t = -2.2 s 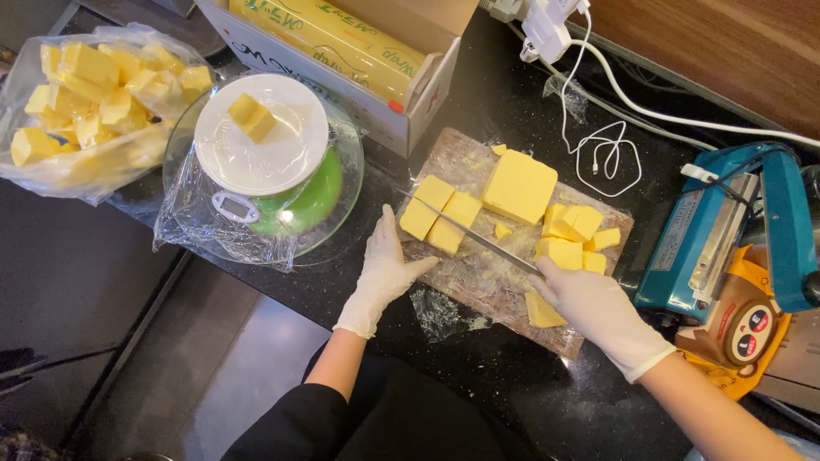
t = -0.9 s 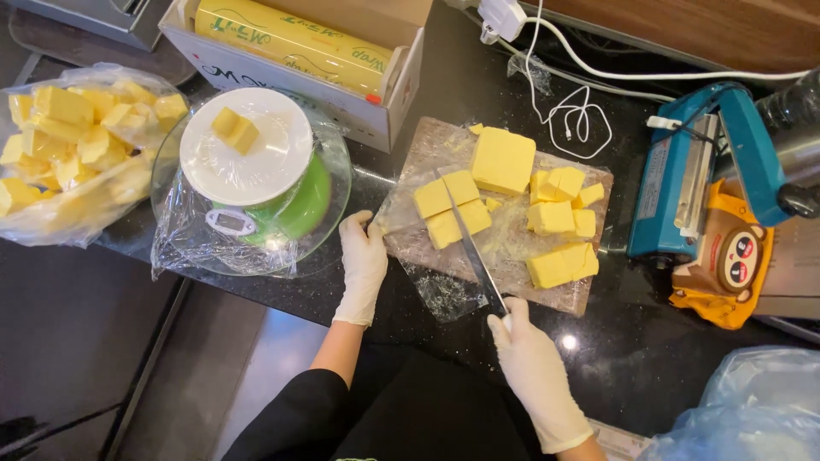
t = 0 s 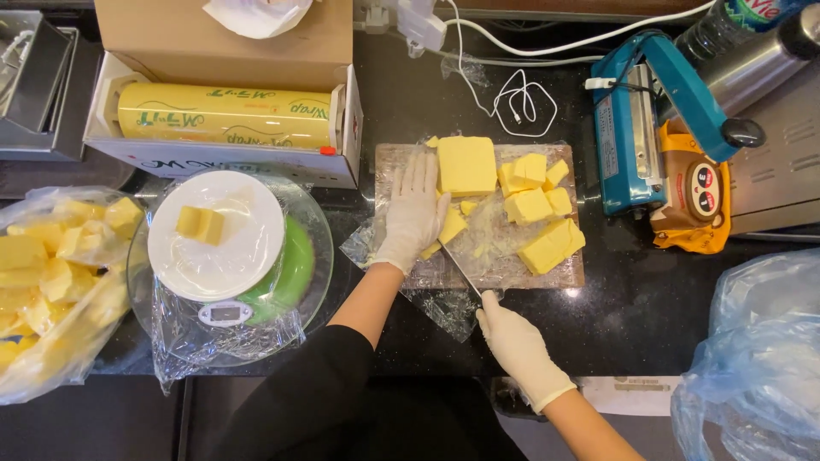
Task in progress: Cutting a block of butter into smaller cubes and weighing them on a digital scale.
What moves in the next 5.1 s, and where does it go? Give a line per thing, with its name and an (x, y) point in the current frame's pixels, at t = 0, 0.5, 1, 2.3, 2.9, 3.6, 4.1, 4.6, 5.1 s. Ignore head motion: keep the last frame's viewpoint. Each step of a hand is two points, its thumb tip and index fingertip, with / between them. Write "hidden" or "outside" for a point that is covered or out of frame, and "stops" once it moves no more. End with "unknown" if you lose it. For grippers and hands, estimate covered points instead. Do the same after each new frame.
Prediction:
large white-handled knife: (461, 273) (462, 272) (463, 276) (467, 280) (510, 298) (523, 315) (524, 311) (532, 313) (539, 322)
butter cube: (439, 221) (439, 221) (439, 221) (439, 221) (439, 221) (497, 200) (498, 196) (485, 202) (473, 204)
butter cube: (452, 224) (452, 224) (452, 224) (452, 224) (452, 224) (485, 232) (487, 231) (465, 230) (437, 227)
left hand: (450, 195)/(434, 155) (446, 195)/(433, 155) (440, 265)/(403, 191) (445, 253)/(404, 188) (454, 267)/(412, 190) (485, 168)/(520, 177) (494, 168)/(490, 170) (493, 172)/(500, 204) (479, 171)/(499, 206)
right hand: (481, 315)/(488, 320) (481, 317)/(488, 321) (481, 322)/(488, 307) (485, 324)/(488, 309) (524, 358)/(524, 345) (543, 350)/(519, 335) (539, 346)/(518, 331) (557, 351)/(541, 349) (568, 363)/(551, 362)

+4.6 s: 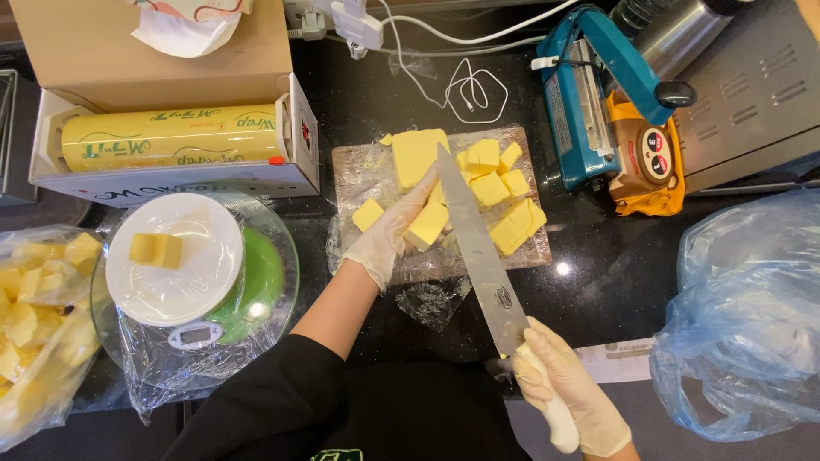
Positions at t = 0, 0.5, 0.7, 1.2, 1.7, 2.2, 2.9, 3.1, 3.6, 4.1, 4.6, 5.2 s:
large white-handled knife: (497, 297) (505, 305) (569, 306) (588, 313) (584, 316) (564, 307) (561, 303) (569, 305) (604, 312) (609, 319) (581, 269) (546, 235)
butter cube: (437, 193) (428, 198) (370, 163) (452, 207) stops
butter cube: (427, 224) (399, 225) (347, 200) (472, 238) (475, 244) (465, 241) stops
butter cube: (368, 214) (368, 214) (368, 214) (368, 214) (368, 214) (361, 218) (350, 224) (361, 220) (408, 203) (484, 205) (540, 206) (540, 206)
butter cube: (391, 237) (391, 237) (391, 237) (391, 237) (391, 237) (395, 236) (377, 242) (360, 234) (431, 228) (477, 230) (510, 231) (510, 231)
left hand: (438, 163)/(453, 194) (426, 164)/(452, 197) (368, 140)/(397, 171) (472, 195)/(458, 200) (480, 221)/(442, 213) (412, 255)/(380, 197) (400, 258)/(366, 228) (386, 241)/(346, 223) (461, 256)/(434, 215) (534, 233)/(554, 229) (449, 201)/(449, 121) (394, 145)/(400, 120)
right hand: (524, 330)/(510, 331) (535, 341)/(521, 343) (583, 350)/(564, 345) (594, 352)/(594, 365) (590, 356)/(587, 362) (571, 346)/(569, 357) (571, 339)/(561, 340) (580, 342)/(583, 359) (615, 349)/(616, 366) (620, 356)/(620, 372) (594, 307)/(580, 303) (560, 274)/(553, 271)

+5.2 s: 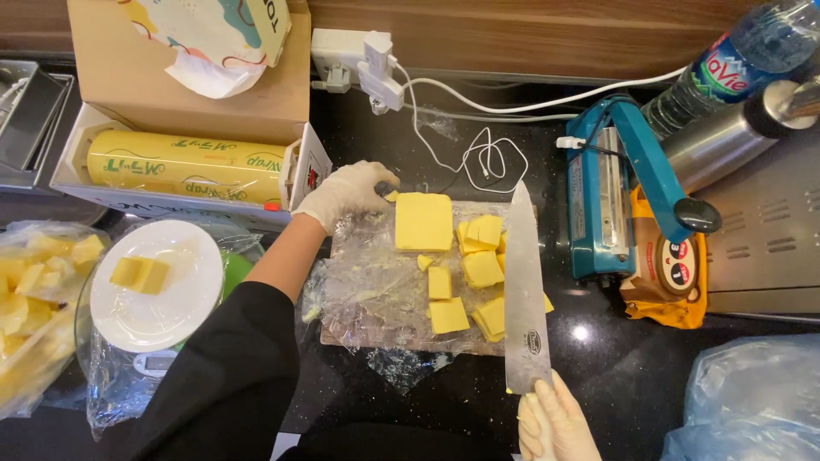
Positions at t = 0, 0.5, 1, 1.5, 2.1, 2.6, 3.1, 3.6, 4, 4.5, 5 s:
large white-handled knife: (527, 333) (527, 333) (537, 345) (527, 347) (481, 354) (415, 363) (416, 333) (410, 319) (433, 377) (418, 410) (412, 421)
large butter block: (423, 222) (423, 222) (423, 222) (428, 225) (429, 220) (424, 194) (411, 148) (365, 142) (354, 251) (369, 286) (371, 287)
small butter scrap: (391, 196) (382, 164) (450, 279) stops
left hand: (386, 208)/(399, 182) (391, 172)/(395, 170) (427, 232)/(451, 184) (421, 265)/(450, 185) (414, 253)/(441, 179) (415, 190)/(430, 171) (394, 128)/(411, 136) (330, 122)/(373, 127) (318, 243)/(354, 235) (346, 287)/(358, 271) (349, 286)/(353, 276)
right hand: (533, 381)/(527, 375) (534, 382)/(523, 372) (540, 394)/(537, 402) (531, 392)/(523, 393) (494, 403)/(480, 391) (430, 411)/(420, 400) (419, 370)/(408, 366) (419, 352)/(408, 342) (439, 415)/(427, 408) (423, 458)/(413, 447) outside/(407, 451)

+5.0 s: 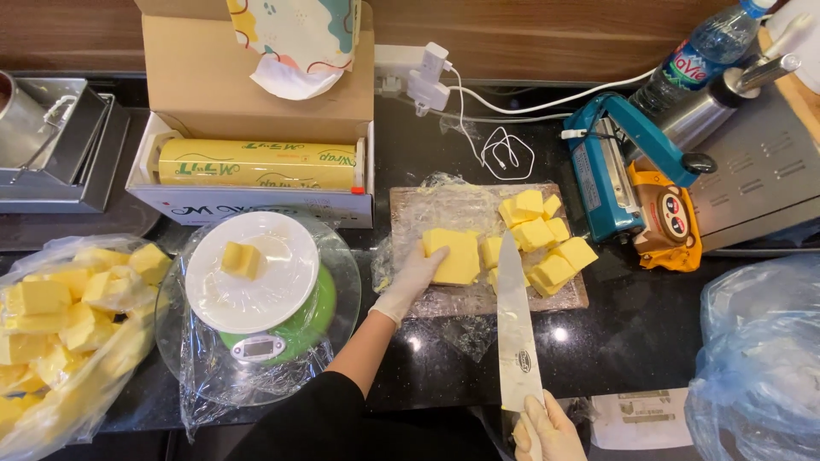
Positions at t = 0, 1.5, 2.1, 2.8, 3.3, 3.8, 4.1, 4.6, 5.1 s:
large white-handled knife: (518, 359) (454, 289) stops
left hand: (447, 247)/(440, 245) (459, 218)/(468, 191) (456, 220)/(469, 193) (458, 219)/(470, 196) (458, 216)/(467, 196) (461, 215)/(470, 196) (462, 212)/(472, 193) stops
right hand: (528, 396)/(517, 387) (449, 330)/(457, 313) (449, 329)/(457, 312) (450, 329)/(458, 313) (452, 324)/(457, 310) (449, 325)/(455, 312) (447, 326)/(452, 315) stops

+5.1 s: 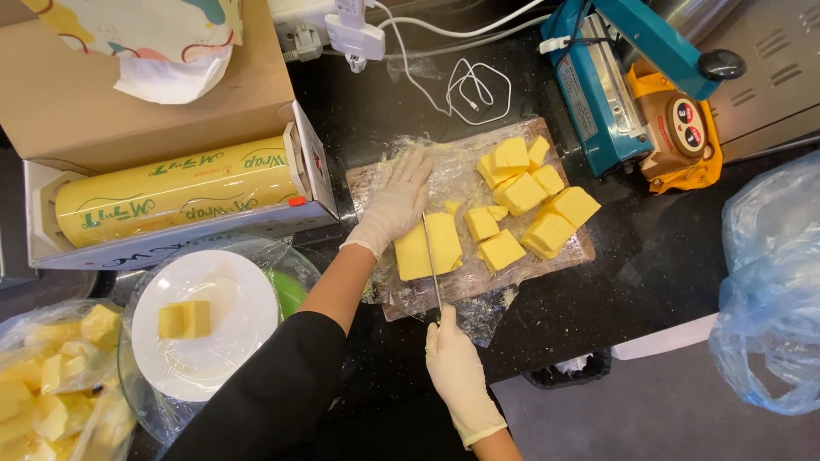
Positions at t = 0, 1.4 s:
large white-handled knife: (434, 279) (432, 299)
left hand: (426, 185)/(434, 156) (417, 240)/(406, 211)
right hand: (433, 326)/(439, 312) (431, 351)/(441, 317)

